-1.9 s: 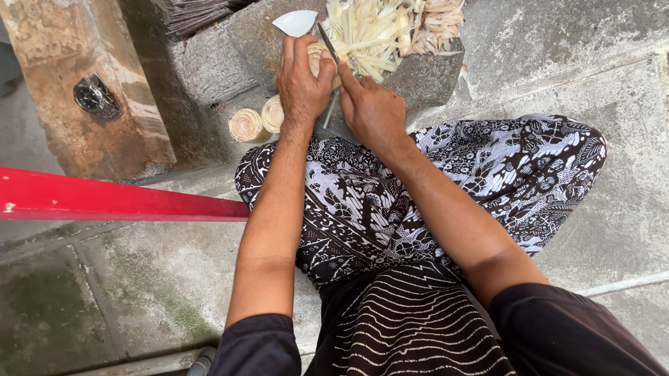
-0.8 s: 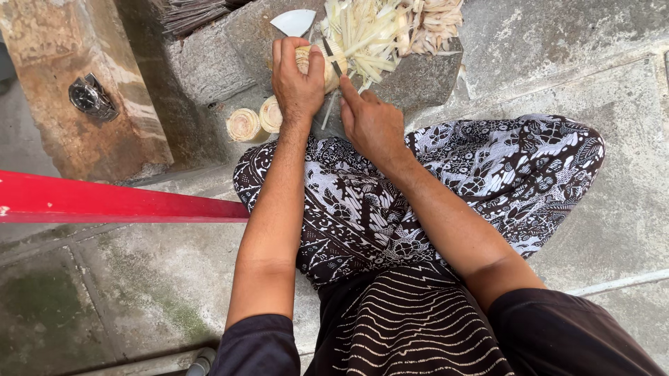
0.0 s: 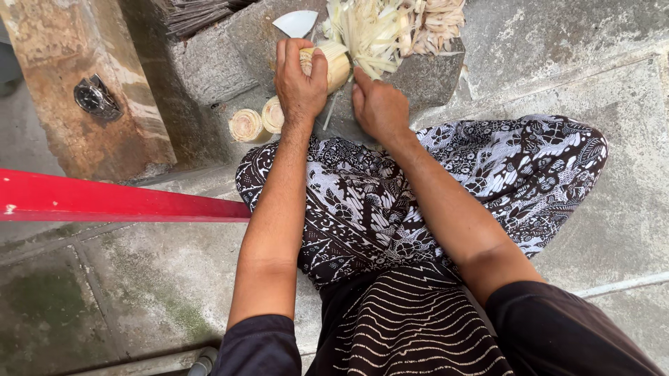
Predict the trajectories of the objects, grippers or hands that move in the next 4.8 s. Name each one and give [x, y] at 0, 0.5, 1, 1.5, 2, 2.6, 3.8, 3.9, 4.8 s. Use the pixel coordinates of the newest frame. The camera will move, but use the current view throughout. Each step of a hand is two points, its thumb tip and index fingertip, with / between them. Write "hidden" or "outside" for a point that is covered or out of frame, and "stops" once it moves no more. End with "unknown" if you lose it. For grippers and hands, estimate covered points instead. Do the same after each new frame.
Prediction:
small kitchen knife: [351, 63] [330, 64] [326, 57] [341, 67] [344, 66] [333, 72] [341, 71] [340, 67] [341, 65]
left hand: [317, 53]/[308, 46] [306, 44]/[304, 44] [308, 45]/[303, 43] [301, 42]/[297, 40] [300, 44]/[297, 42] [307, 46]/[305, 42] [315, 51]/[311, 44] [316, 51]/[312, 44] [319, 56]/[314, 46]
right hand: [354, 85]/[355, 66] [341, 91]/[340, 65] [331, 87]/[334, 58] [347, 100]/[349, 75] [350, 99]/[354, 76] [341, 105]/[339, 77] [349, 103]/[349, 77] [347, 96]/[347, 72] [349, 92]/[348, 70]

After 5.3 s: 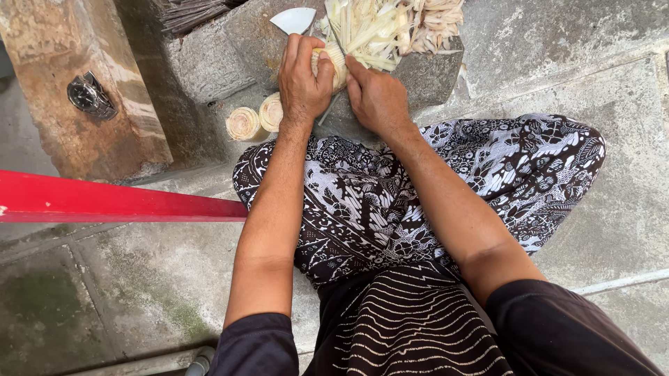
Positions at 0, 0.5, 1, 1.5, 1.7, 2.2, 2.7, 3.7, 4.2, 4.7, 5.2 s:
small kitchen knife: [344, 55] [349, 58] [347, 61] [347, 69] [346, 76] [341, 65] [346, 74] [339, 58] [342, 57] [347, 65] [349, 64]
right hand: [349, 76]/[348, 56] [354, 82]/[354, 63] [354, 88]/[354, 66] [356, 97]/[355, 77] [356, 104]/[353, 84] [351, 96]/[349, 72] [356, 101]/[353, 82] [347, 84]/[345, 63] [351, 86]/[349, 65] [356, 93]/[355, 72] [359, 87]/[356, 67]

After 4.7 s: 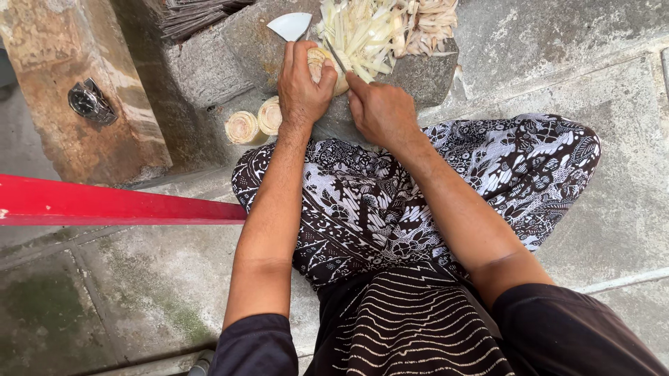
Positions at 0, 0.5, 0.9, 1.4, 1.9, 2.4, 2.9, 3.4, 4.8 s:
left hand: [327, 62]/[313, 46] [326, 63]/[314, 47] [329, 67]/[316, 48] [331, 67]/[316, 47] [330, 66]/[316, 48] [328, 63]/[315, 47] [331, 65]/[316, 48] [331, 66]/[318, 47] [344, 70]/[321, 48]

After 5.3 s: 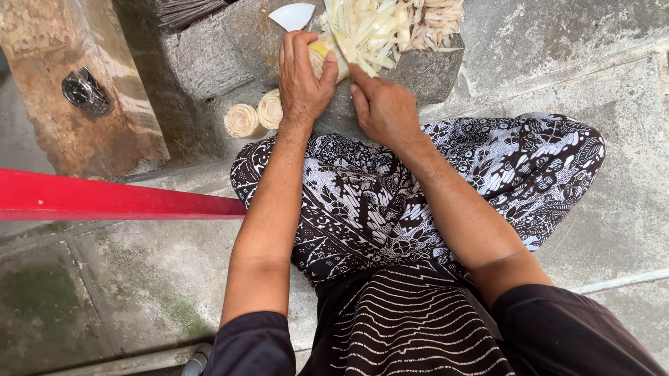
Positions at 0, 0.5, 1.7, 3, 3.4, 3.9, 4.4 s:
small kitchen knife: [345, 60] [339, 58] [346, 58] [345, 54] [348, 45] [338, 58] [339, 46]
left hand: [332, 53]/[313, 35] [330, 55]/[314, 40] [326, 48]/[311, 33] [320, 46]/[307, 36] [321, 48]/[307, 36] [317, 39]/[303, 32] [319, 40]/[306, 33]
right hand: [352, 89]/[353, 65] [349, 92]/[348, 66] [352, 89]/[352, 62] [352, 81]/[353, 59] [355, 69]/[355, 48] [347, 90]/[346, 62] [345, 75]/[345, 48]

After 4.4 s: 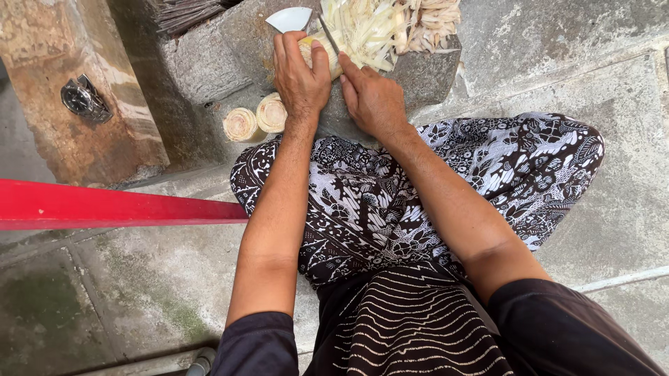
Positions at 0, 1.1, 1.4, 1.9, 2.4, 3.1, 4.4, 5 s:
right hand: [343, 79]/[343, 52] [346, 85]/[344, 60] [346, 90]/[344, 66] [342, 77]/[340, 52] [345, 75]/[344, 51] [354, 72]/[353, 57] [348, 91]/[347, 67] [347, 84]/[346, 61]

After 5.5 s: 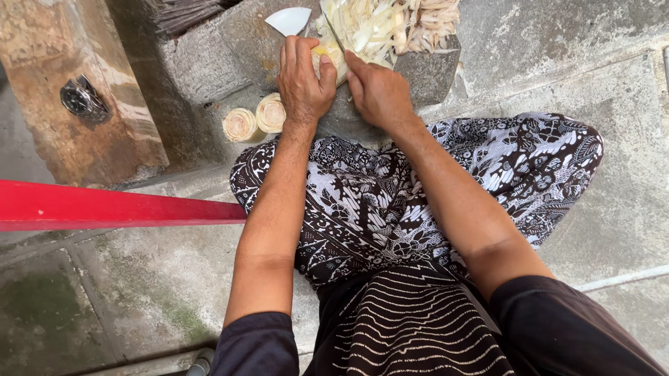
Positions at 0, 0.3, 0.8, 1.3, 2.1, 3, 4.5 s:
small kitchen knife: [342, 48] [354, 54] [336, 67] [332, 62] [334, 60] [372, 45] [344, 62]
left hand: [324, 59]/[314, 46] [323, 54]/[312, 43] [310, 41]/[300, 35] [303, 37]/[294, 35] [309, 43]/[301, 36] [339, 57]/[314, 17] [333, 41]/[310, 44]
right hand: [349, 72]/[349, 51] [358, 79]/[359, 55] [344, 101]/[344, 73] [341, 98]/[341, 71] [345, 93]/[344, 69] [374, 67]/[378, 48] [342, 83]/[340, 95]

